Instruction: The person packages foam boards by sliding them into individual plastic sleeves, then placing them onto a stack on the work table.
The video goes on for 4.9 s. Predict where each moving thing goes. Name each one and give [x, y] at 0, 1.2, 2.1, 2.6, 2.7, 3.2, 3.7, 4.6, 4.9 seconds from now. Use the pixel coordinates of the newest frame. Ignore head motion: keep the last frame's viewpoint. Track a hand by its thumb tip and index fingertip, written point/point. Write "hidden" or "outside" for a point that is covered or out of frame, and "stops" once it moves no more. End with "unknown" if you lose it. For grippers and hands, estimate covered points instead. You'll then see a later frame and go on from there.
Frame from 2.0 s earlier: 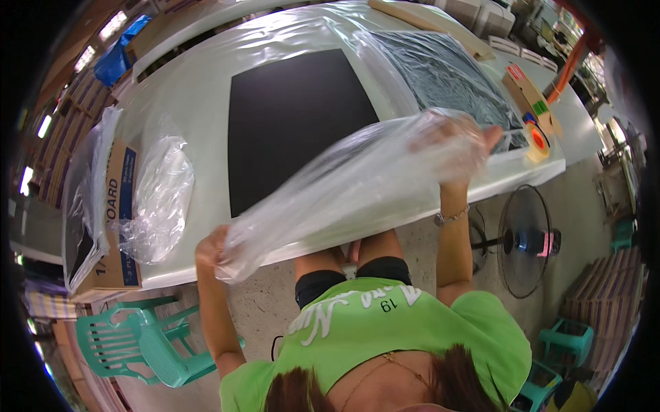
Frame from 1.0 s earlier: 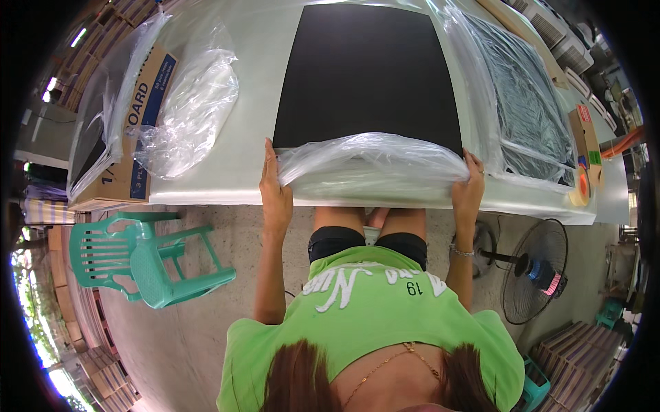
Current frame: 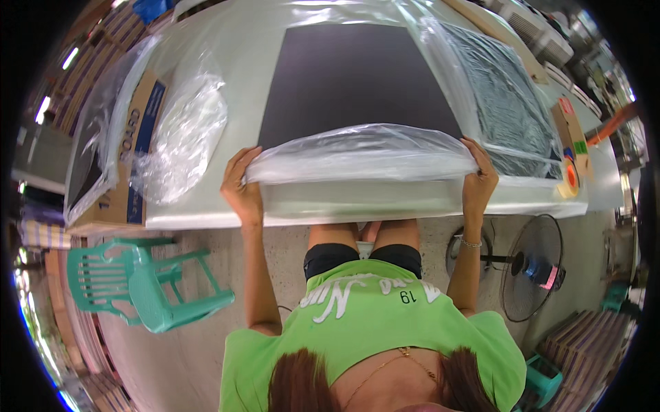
black and white foam board: [356, 91] outside outside outside outside outside outside outside outside

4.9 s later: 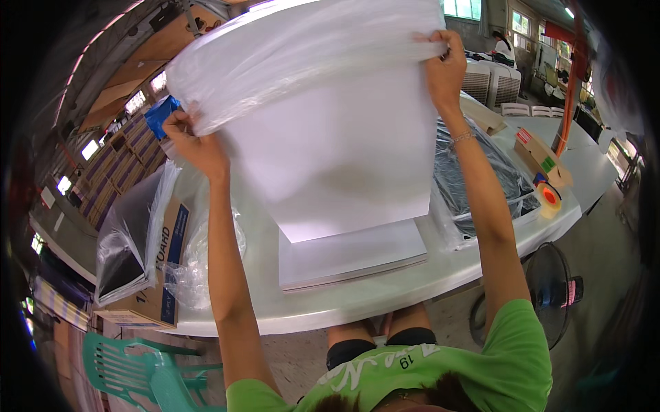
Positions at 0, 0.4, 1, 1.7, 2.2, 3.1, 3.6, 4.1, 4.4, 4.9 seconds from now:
black and white foam board: [322, 115] [332, 128] [332, 146] [365, 259] [366, 261] [366, 257] [367, 260] stops
clear plastic sleeve: [307, 60] [322, 86] [323, 106] [362, 240] [363, 248] [365, 252] [365, 256] [366, 259] stops
left hand: [202, 109]/[194, 118] [244, 149]/[227, 144] [267, 193]/[245, 167] [277, 289]/[270, 270] [279, 318]/[278, 299] [287, 338]/[287, 316] [289, 344]/[286, 322] [287, 335]/[287, 326] [292, 341]/[290, 329] [296, 344]/[294, 331]
right hand: [427, 49]/[432, 40] [429, 100]/[436, 101] [430, 157]/[429, 147] [441, 285]/[437, 269] [445, 303]/[439, 284] [449, 323]/[445, 305] [447, 325]/[444, 307] [449, 329]/[446, 312] [450, 333]/[448, 317] [450, 335]/[448, 318]

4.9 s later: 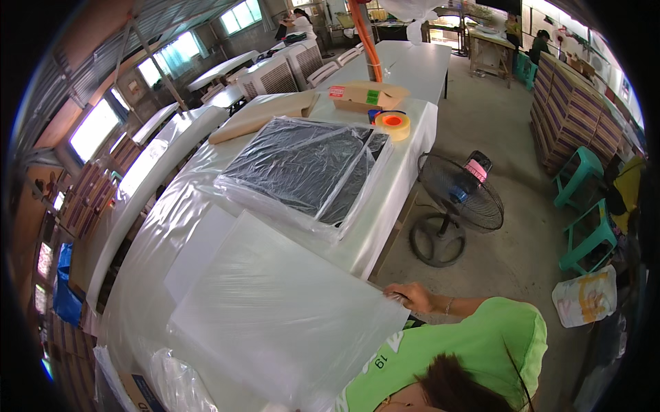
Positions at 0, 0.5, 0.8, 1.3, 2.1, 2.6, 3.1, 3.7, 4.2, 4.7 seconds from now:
black and white foam board: [284, 309] [287, 310] [285, 315] [282, 328] [292, 330] [250, 264] [281, 150] [297, 165] [279, 170] [279, 170]
clear plastic sleeve: [284, 309] [287, 310] [285, 315] [282, 328] [292, 330] [250, 264] [281, 150] [297, 165] [279, 170] [279, 170]
left hand: [302, 409]/[290, 402] [299, 404]/[287, 398] outside/[302, 411] outside outside [285, 368]/[260, 368] [295, 211]/[266, 213] [327, 208]/[287, 206] [302, 242]/[275, 227] outside
right hand: [402, 299]/[386, 291] [408, 301]/[395, 293] [419, 309]/[406, 303] [427, 311]/[410, 304] [393, 304]/[386, 298] [362, 236]/[356, 224] [358, 126]/[359, 118] [363, 129]/[368, 126] [360, 125]/[358, 118] [308, 155]/[301, 152]

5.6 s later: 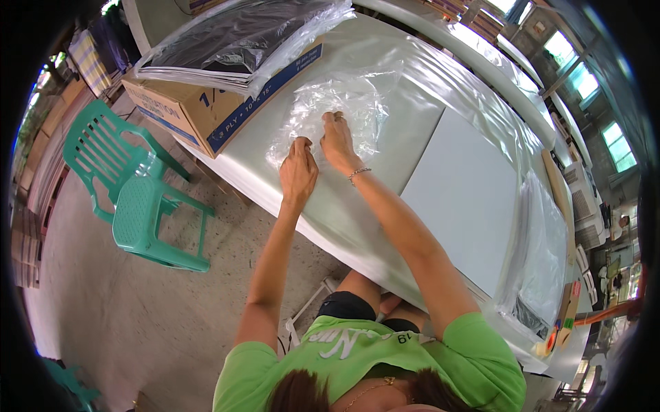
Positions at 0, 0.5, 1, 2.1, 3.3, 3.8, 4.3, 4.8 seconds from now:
clear plastic sleeve: [330, 113] [328, 115] [329, 118] [324, 126] [328, 144] [331, 138] stops
left hand: [308, 151]/[308, 144] [319, 155]/[282, 123] [321, 156]/[279, 118] [320, 157]/[293, 126] [300, 147]/[302, 140] [307, 146]/[301, 137] [311, 160]/[302, 152] [325, 159]/[324, 143]
right hand: [325, 132]/[324, 117] [326, 135]/[321, 118] [326, 141]/[328, 128] [318, 146]/[315, 138] [341, 154]/[342, 145] [331, 139]/[332, 134] [333, 144]/[338, 140] [331, 154]/[329, 145]

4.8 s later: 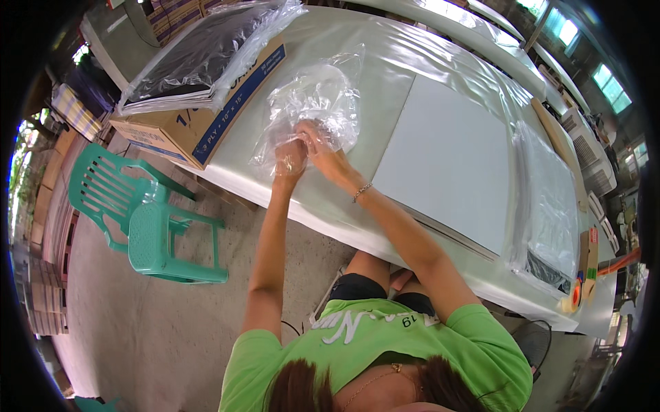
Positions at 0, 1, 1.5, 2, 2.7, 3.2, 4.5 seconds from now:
clear plastic sleeve: [304, 126] [380, 192] [428, 287] [452, 279] [443, 288] [443, 296] [429, 298]
left hand: [304, 149]/[300, 134] [280, 142]/[279, 131] [461, 230]/[456, 201] [437, 281]/[427, 274] [428, 252]/[425, 250] [414, 275]/[407, 275] [458, 273]/[460, 275]
right hand: [302, 141]/[298, 134] [483, 203]/[479, 204] [515, 243]/[509, 241] [513, 277]/[508, 277] [509, 301]/[504, 302] [504, 306]/[499, 307] [489, 289]/[486, 284]

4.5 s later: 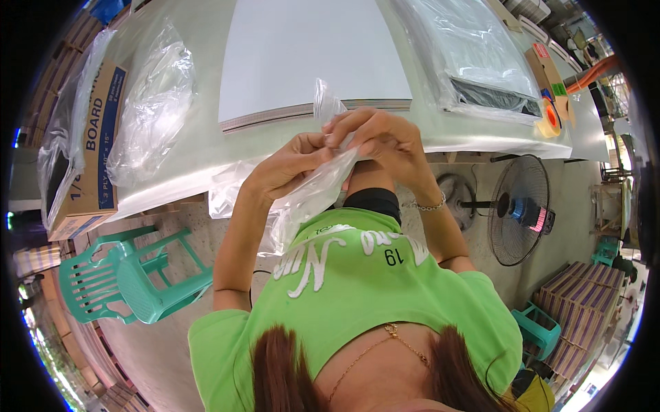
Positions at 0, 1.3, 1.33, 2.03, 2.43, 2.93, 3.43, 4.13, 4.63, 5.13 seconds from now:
clear plastic sleeve: [294, 196] [358, 143] [347, 148] [391, 116] [370, 125] [333, 102] [310, 140] [316, 123] [314, 110] hidden
black and white foam board: [309, 51] [309, 51] [309, 51] [309, 51] [309, 51] [309, 51] [309, 51] [309, 51] [309, 36] outside
left hand: [323, 146]/[339, 145] [296, 134]/[316, 145] [296, 134]/[316, 144] [319, 129]/[322, 129] [242, 109]/[251, 102] [149, 108]/[190, 85] [206, 151]/[200, 147] [225, 141]/[211, 110] [219, 120]/[210, 101] unknown
right hand: [364, 144]/[360, 140] [427, 120]/[417, 109] [421, 127]/[409, 117] [529, 114]/[517, 76] [512, 101]/[501, 76] [486, 149]/[440, 138] [426, 133]/[431, 125] [422, 109]/[415, 79] [433, 95]/[424, 63] unknown

